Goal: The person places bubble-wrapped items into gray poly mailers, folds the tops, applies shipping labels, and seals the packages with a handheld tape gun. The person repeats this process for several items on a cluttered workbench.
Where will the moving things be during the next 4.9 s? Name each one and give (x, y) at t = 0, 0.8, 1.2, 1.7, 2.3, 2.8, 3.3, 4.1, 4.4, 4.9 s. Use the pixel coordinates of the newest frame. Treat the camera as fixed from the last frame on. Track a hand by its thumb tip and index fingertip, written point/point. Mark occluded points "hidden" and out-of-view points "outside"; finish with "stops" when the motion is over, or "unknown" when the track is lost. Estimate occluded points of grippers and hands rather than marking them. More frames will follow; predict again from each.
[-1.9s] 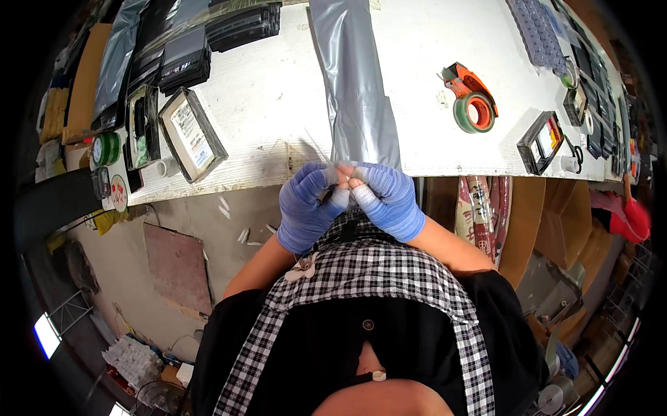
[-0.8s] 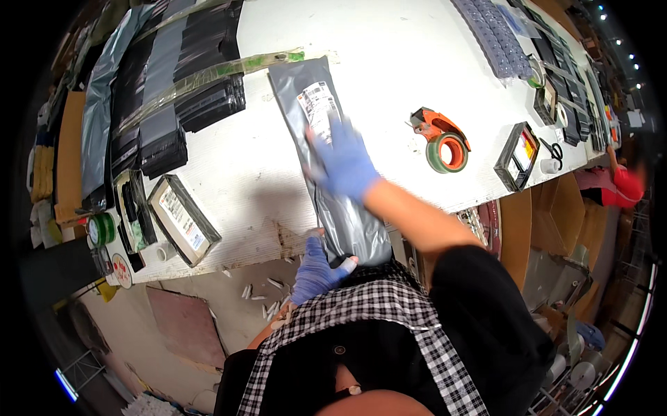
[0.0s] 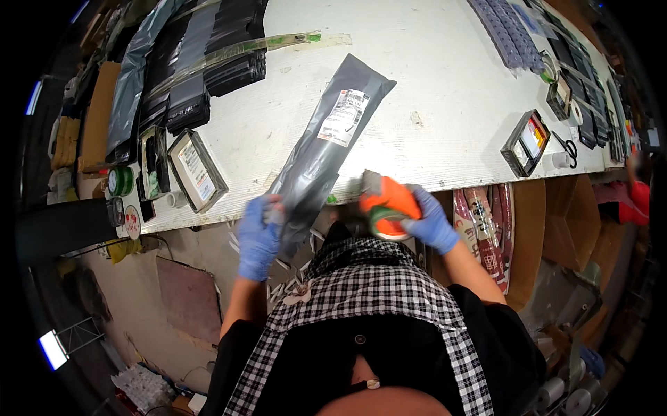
filled gray poly mailer: (323, 154) (316, 158) (316, 158) (325, 176) (313, 164) (296, 162) (285, 131) (280, 109) stops
white shipping label: (344, 116) (344, 119) (344, 119) hidden hidden (310, 99) (295, 77) (296, 102) (300, 110) (304, 113)
orange tape gun: (388, 205) (365, 226) (374, 226) (341, 220) (370, 235) (383, 239) (436, 140) (436, 140) hidden hidden
left hand: (280, 210)/(275, 201) (299, 180)/(302, 183) (291, 181)/(266, 151) (292, 218)/(309, 219) (294, 226)/(277, 211) (265, 203)/(301, 206) (254, 173)/(296, 180) (269, 120)/(266, 107) (291, 89)/(288, 88) (294, 89)/(295, 93)
right hand: (404, 217)/(404, 186) (378, 245)/(380, 212) (384, 242)/(389, 212) (346, 238)/(351, 205) (380, 259)/(362, 231) (390, 240)/(376, 226) (327, 174)/(334, 128) (318, 78)/(305, 65) (318, 78)/(305, 68) (305, 83)/(305, 77)

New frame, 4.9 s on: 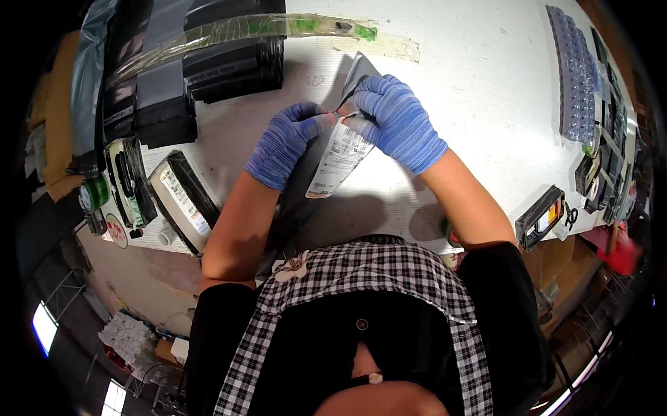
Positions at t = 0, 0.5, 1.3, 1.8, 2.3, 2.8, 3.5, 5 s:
filled gray poly mailer: (315, 177) (314, 178) (316, 177) (316, 175) (325, 174) (328, 171) (333, 166) (328, 147)
left hand: (330, 119)/(328, 119) (333, 116)/(334, 118) (334, 114)/(335, 119) (330, 110)/(329, 115) (330, 111)/(321, 101) (336, 126)/(334, 119) (333, 141)/(339, 135) (336, 160)/(341, 160)
right hand: (349, 121)/(350, 109) (349, 121)/(354, 112) (347, 123)/(350, 110) (352, 134)/(351, 122) (398, 106)/(392, 93) (370, 118)/(354, 98) (365, 113)/(349, 99) (357, 115)/(337, 100)

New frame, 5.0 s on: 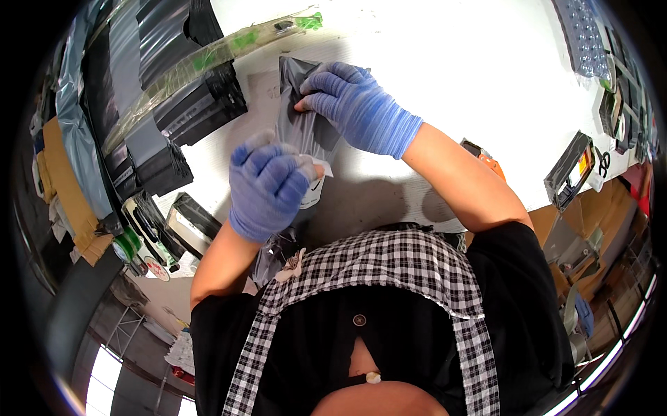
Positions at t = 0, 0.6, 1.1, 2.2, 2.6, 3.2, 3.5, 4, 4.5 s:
filled gray poly mailer: (307, 156) (301, 163) (300, 170) (294, 173) (300, 181) stops
white shipping label: (315, 180) (301, 189) (298, 199) (287, 198) (303, 195) (305, 206) (303, 206) (300, 190) (297, 181)
left hand: (314, 171)/(315, 173) (308, 206)/(307, 211) (303, 231)/(303, 222) (288, 195)/(265, 174) (278, 190)/(274, 177) (288, 203)/(280, 193) (273, 192)/(276, 189) (254, 144)/(253, 124) (281, 114)/(285, 121)
right hand: (329, 112)/(303, 104) (324, 113)/(300, 108) (321, 117)/(297, 114) (333, 201)/(319, 150) (328, 188)/(330, 175) (328, 198)/(331, 186) (330, 198)/(331, 189) (328, 191)/(330, 184) (319, 171)/(332, 161)

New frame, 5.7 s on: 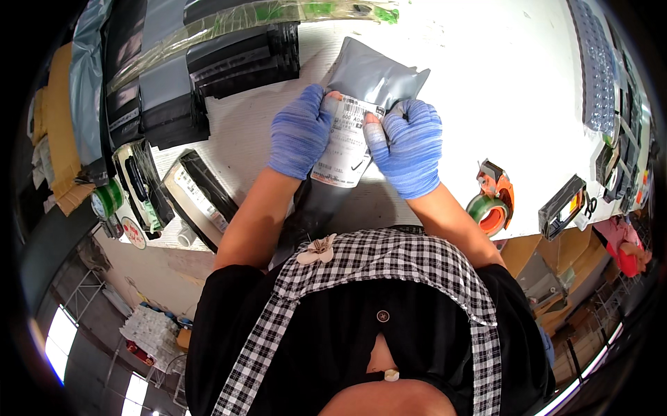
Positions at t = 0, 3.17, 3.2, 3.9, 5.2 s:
long bubble-wrapped item: hidden (574, 55) (573, 56) (460, 89) (430, 175)
left hand: (332, 97)/(322, 102) (343, 186)/(337, 172) (328, 171)/(322, 154) (174, 95)/(170, 90) unknown
right hand: (369, 123)/(390, 126) (563, 102)/(568, 101) (561, 101)/(563, 98) (426, 191)/(456, 160) (449, 286)/(462, 219)

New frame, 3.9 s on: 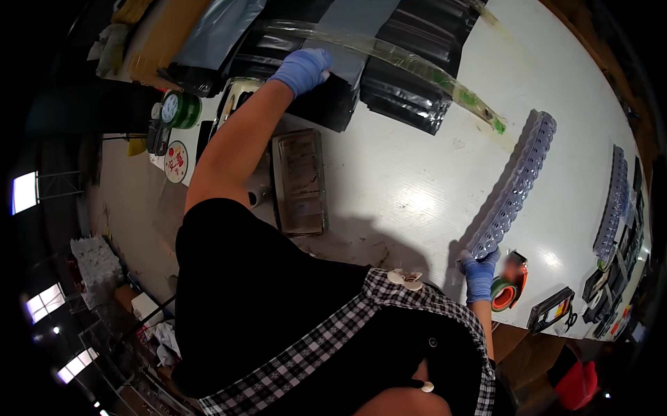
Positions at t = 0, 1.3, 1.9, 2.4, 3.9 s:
long bubble-wrapped item: (515, 189) (487, 232) (459, 282) (458, 290) (442, 283)
long gray poly mailer with black flap: (344, 42) (390, 8) (402, 157) (415, 154) (517, 170)
right hand: (463, 253)/(490, 239) (467, 322)/(489, 276) (441, 358)/(462, 326) (439, 352)/(455, 328) (424, 358)/(444, 337)

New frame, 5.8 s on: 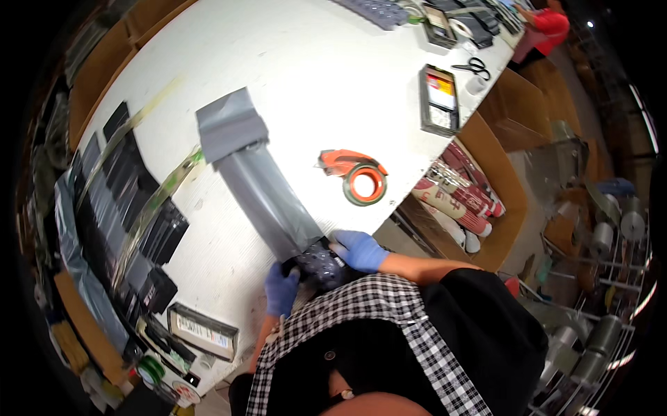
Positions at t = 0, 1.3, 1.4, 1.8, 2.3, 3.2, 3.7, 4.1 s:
long bubble-wrapped item: (318, 265) (285, 227) (289, 228) (298, 236) hidden hidden hidden hidden
long gray poly mailer with black flap: (261, 192) (230, 168) (229, 171) (226, 169) (225, 172) (238, 177) (227, 178) (247, 207)
small white card: hidden (403, 166) (349, 217) (281, 217) hidden hidden hidden hidden
left hand: (293, 263)/(285, 255) (273, 232)/(234, 230) (265, 232)/(237, 217) (256, 218)/(250, 216) (261, 223)/(248, 214) (299, 246)/(297, 249) (303, 266)/(304, 272) (305, 291)/(310, 296)
right hand: (332, 239)/(333, 237) (397, 155)/(402, 152) (353, 199)/(358, 196) (297, 219)/(301, 214) (273, 229)/(267, 197) (316, 251)/(304, 244) (267, 218)/(261, 202) (333, 251)/(335, 240)

